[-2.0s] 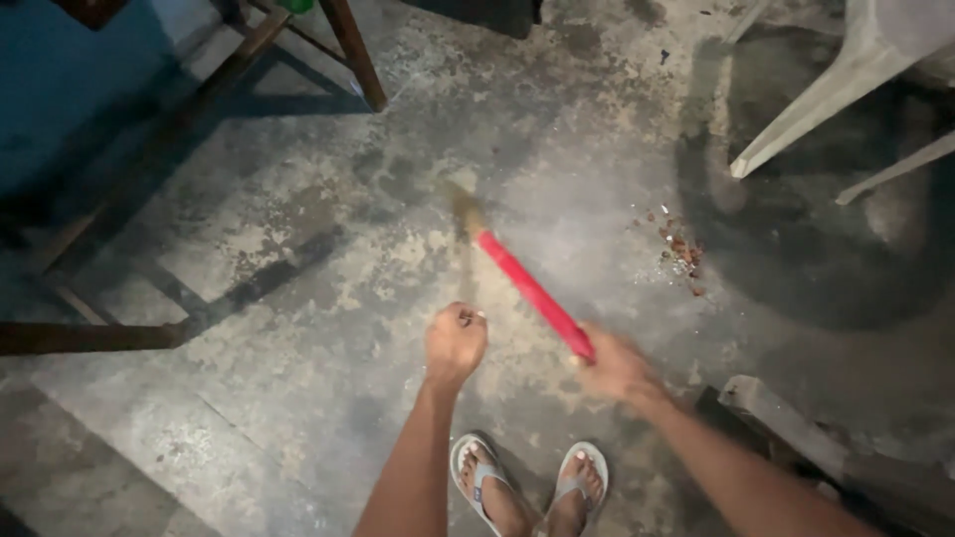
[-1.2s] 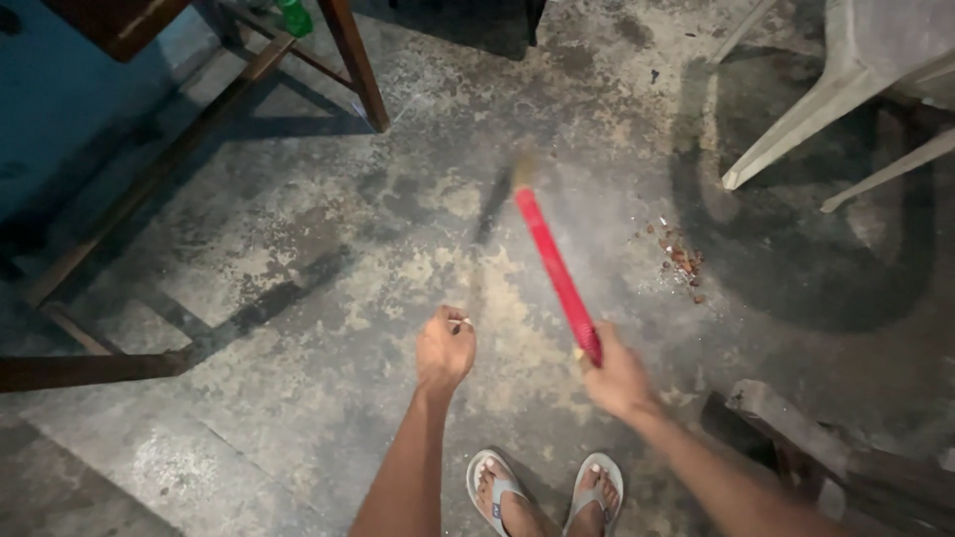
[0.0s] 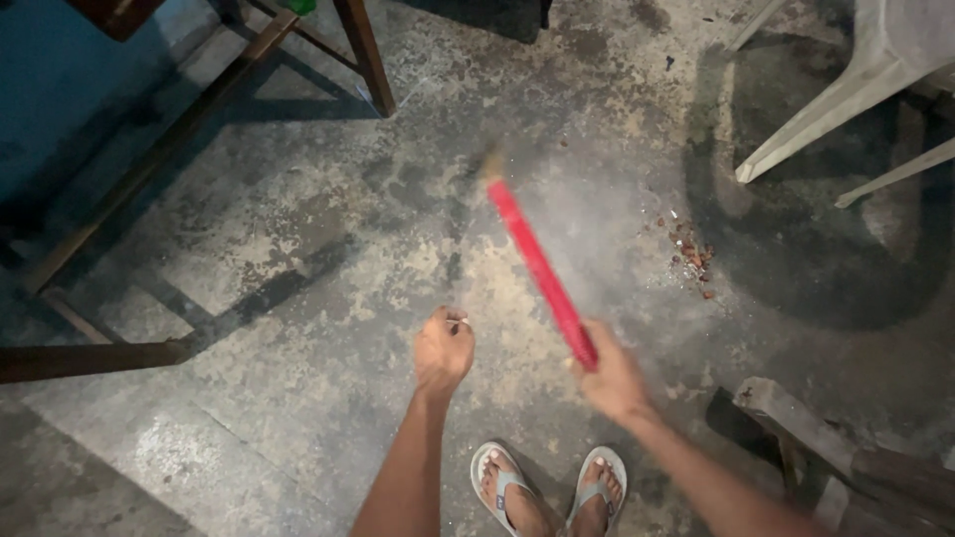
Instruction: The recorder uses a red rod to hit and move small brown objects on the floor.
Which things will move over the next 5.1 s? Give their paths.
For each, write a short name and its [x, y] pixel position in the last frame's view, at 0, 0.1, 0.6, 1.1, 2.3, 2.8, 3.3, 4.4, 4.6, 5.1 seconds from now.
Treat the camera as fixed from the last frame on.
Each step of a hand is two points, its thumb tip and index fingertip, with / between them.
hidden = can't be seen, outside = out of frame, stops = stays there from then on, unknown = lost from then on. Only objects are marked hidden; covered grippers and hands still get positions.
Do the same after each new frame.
hand broom with red handle: [537, 264] [491, 274] [494, 294] [610, 243] [584, 189] [498, 172] [499, 189] [461, 173] [461, 187] [547, 135]
left hand: [462, 322]/[461, 317] [460, 323]/[458, 316] [448, 320]/[446, 316] [454, 289]/[450, 282] [453, 233]/[450, 228] [446, 218]/[440, 216] [448, 208]/[438, 201] [440, 163]/[434, 160] [411, 162]/[402, 156] [373, 157]/[368, 154]
right hand: [577, 358]/[580, 318] [541, 377]/[543, 330] [549, 368]/[547, 331] [615, 293]/[623, 278] [614, 260]/[615, 239] [540, 251]/[546, 223] [551, 255]/[548, 232] [527, 235]/[522, 211] [534, 246]/[525, 219] [561, 190]/[570, 182]

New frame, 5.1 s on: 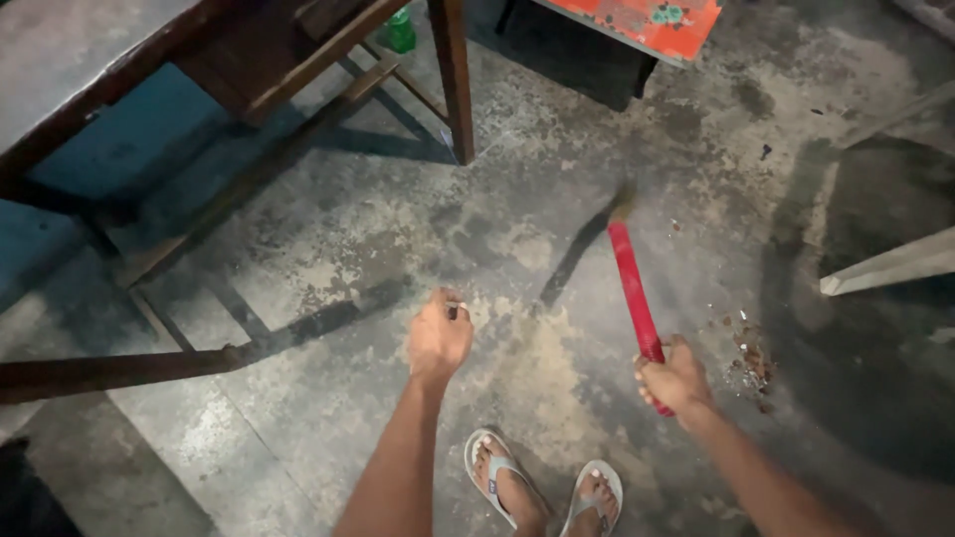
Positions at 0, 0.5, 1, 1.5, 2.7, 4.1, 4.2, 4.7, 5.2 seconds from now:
hand broom with red handle: [634, 298] [485, 287] [540, 286] [542, 238] [512, 252] [420, 281] [401, 278] [412, 203] [441, 273]
left hand: [462, 308]/[456, 299] [431, 294]/[428, 286] [413, 290]/[411, 284] [431, 278]/[428, 274] [421, 283]/[418, 277] [365, 290]/[366, 284] [354, 289]/[354, 281] [347, 284]/[348, 274] [365, 295]/[365, 283]
right hand: [638, 361]/[649, 351] [521, 380]/[530, 350] [574, 361]/[581, 339] [563, 324]/[578, 297] [510, 314]/[534, 297] [433, 361]/[449, 337] [413, 351]/[430, 322] [424, 239]/[427, 241] [437, 320]/[436, 327]

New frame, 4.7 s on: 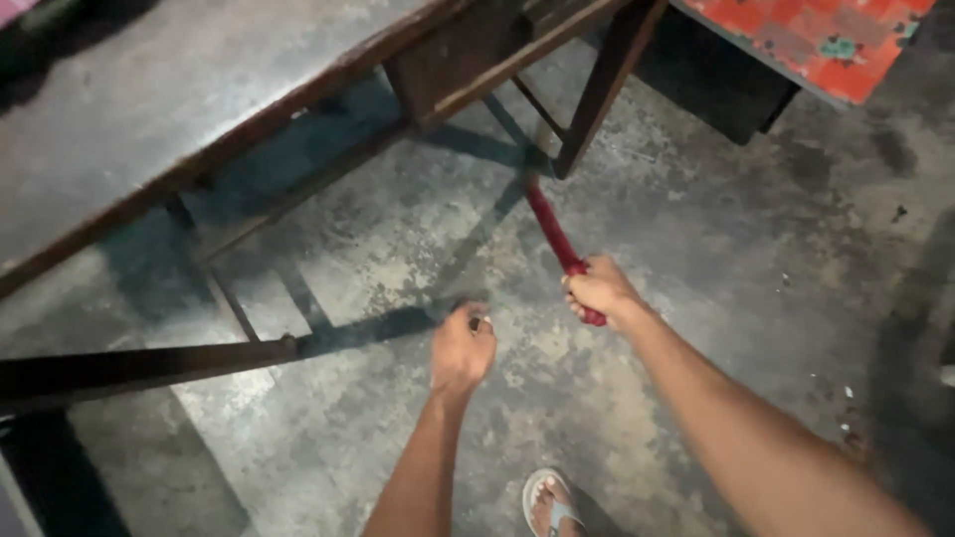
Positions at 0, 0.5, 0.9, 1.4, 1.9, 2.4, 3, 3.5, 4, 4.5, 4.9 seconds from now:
hand broom with red handle: [558, 242] [590, 329] [568, 307] [680, 317] [635, 333] [817, 351] [790, 322] [760, 304] [692, 266] [635, 275] [652, 269]
left hand: [485, 322]/[482, 309] [507, 339]/[504, 324] [530, 352]/[525, 339] [531, 363]/[525, 352] [573, 354]/[566, 342] [622, 345]/[616, 331] [687, 323]/[676, 310] [709, 303]/[698, 286] [638, 293]/[629, 276] [601, 279]/[592, 269] [591, 286]/[581, 278]
right hand: [565, 283]/[567, 285] [578, 381]/[576, 388] [570, 365]/[581, 349] [665, 366]/[672, 372] [668, 429]/[674, 393] [801, 438]/[826, 418] [815, 393]/[814, 378] [811, 405]/[816, 391] [740, 350]/[740, 340] [696, 346]/[699, 331] [706, 347]/[705, 317]

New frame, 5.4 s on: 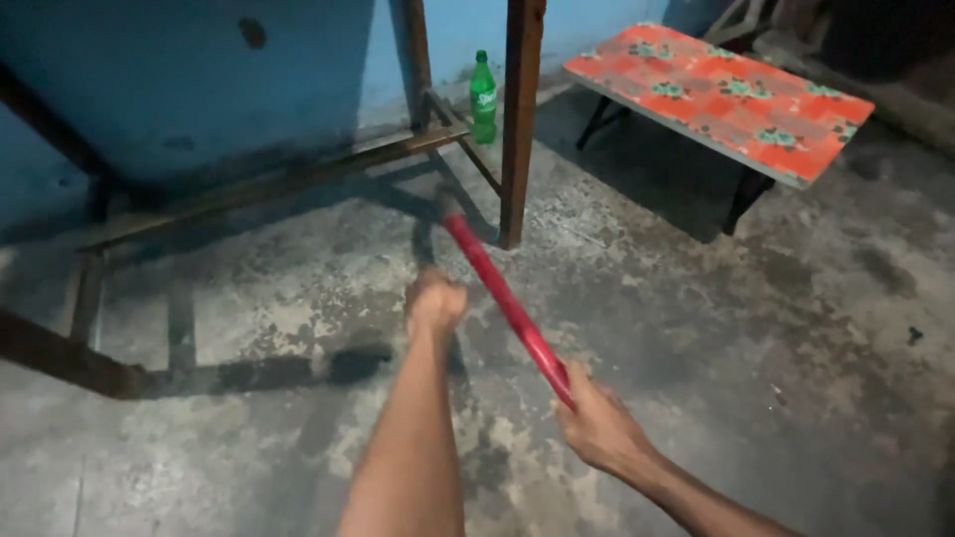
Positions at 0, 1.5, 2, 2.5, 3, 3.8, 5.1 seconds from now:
hand broom with red handle: [504, 301] [350, 296] [417, 302] [480, 251] [386, 237] [465, 244] [627, 344]
left hand: [452, 287]/[449, 281] [396, 318]/[376, 318] [390, 299]/[375, 298] [403, 279]/[377, 271] [417, 268]/[389, 260] [458, 269]/[448, 267] [544, 276]/[529, 271]
right hand: [559, 404]/[562, 365] [445, 398]/[441, 368] [464, 355]/[462, 334] [498, 307]/[499, 290] [439, 326]/[441, 311] [499, 317]/[497, 289] [713, 419]/[704, 382]

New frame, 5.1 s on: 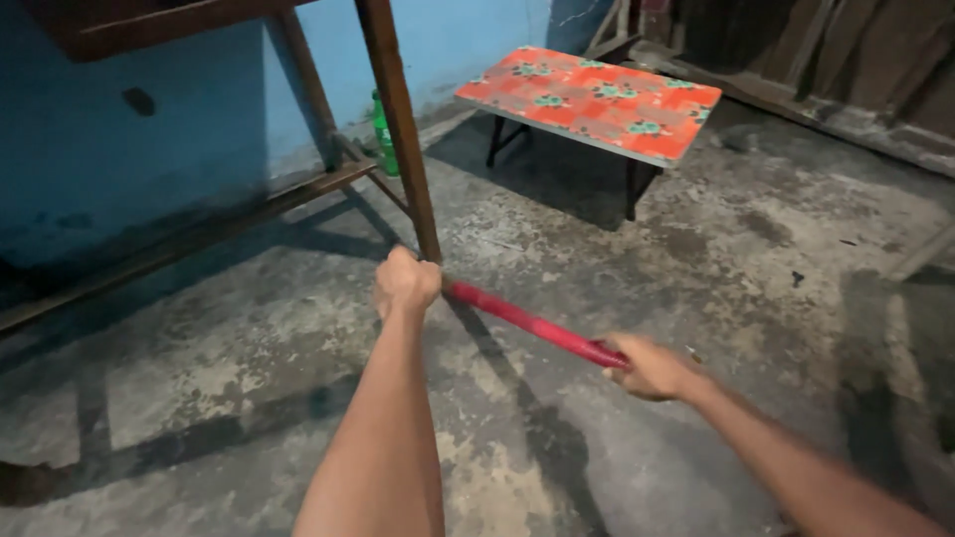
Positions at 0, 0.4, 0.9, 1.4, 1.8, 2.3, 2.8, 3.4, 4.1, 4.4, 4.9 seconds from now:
hand broom with red handle: [522, 319] [594, 313] [599, 285] [562, 300] [526, 297] [545, 268] [537, 279] [478, 307] [389, 359] [321, 419] [231, 440]
left hand: [425, 264]/[414, 263] [440, 265]/[429, 258] [430, 274]/[420, 267] [431, 273]/[419, 269] [426, 276]/[414, 273] [419, 277]/[410, 273] [426, 285]/[417, 287] [399, 341]/[397, 324] [256, 415]/[254, 407] [253, 421]/[247, 414] [192, 446]/[188, 442]
right hand: [607, 373]/[595, 340] [695, 367]/[681, 337] [657, 333]/[649, 313] [629, 351]/[619, 336] [581, 356]/[576, 329] [580, 333]/[583, 307] [545, 328]/[546, 331] [456, 360]/[464, 363] [376, 410]/[384, 411] [322, 486]/[336, 472] [245, 524]/[268, 481]

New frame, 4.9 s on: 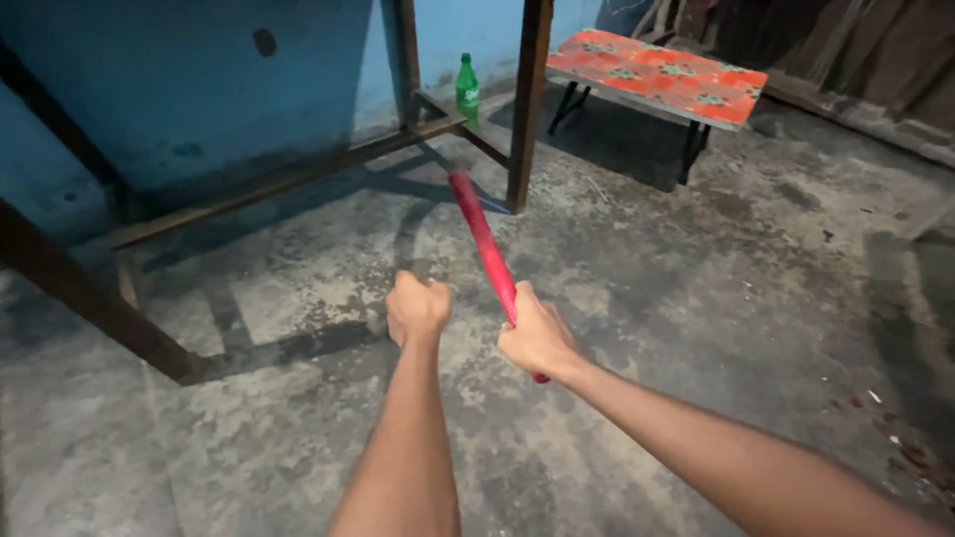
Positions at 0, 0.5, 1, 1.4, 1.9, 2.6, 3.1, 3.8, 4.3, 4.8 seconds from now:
hand broom with red handle: [492, 261] [491, 265] [508, 283] [568, 299] [602, 301] [501, 296] [587, 288] [637, 269] [555, 309] [582, 299]
left hand: [433, 281]/[416, 285] [416, 303]/[400, 306] [439, 299]/[423, 299] [503, 270]/[489, 268] [518, 267]/[502, 266] [471, 275]/[463, 268] [491, 271]/[486, 266] [512, 270]/[505, 261] [503, 273]/[499, 268] [505, 274]/[501, 267]
right hand: [508, 324]/[518, 298] [515, 322]/[520, 299] [521, 340]/[530, 316] [585, 354]/[588, 357] [608, 342]/[615, 335] [548, 363]/[534, 322] [620, 343]/[607, 310] [645, 311]/[642, 290] [581, 354]/[574, 338] [621, 347]/[596, 315]

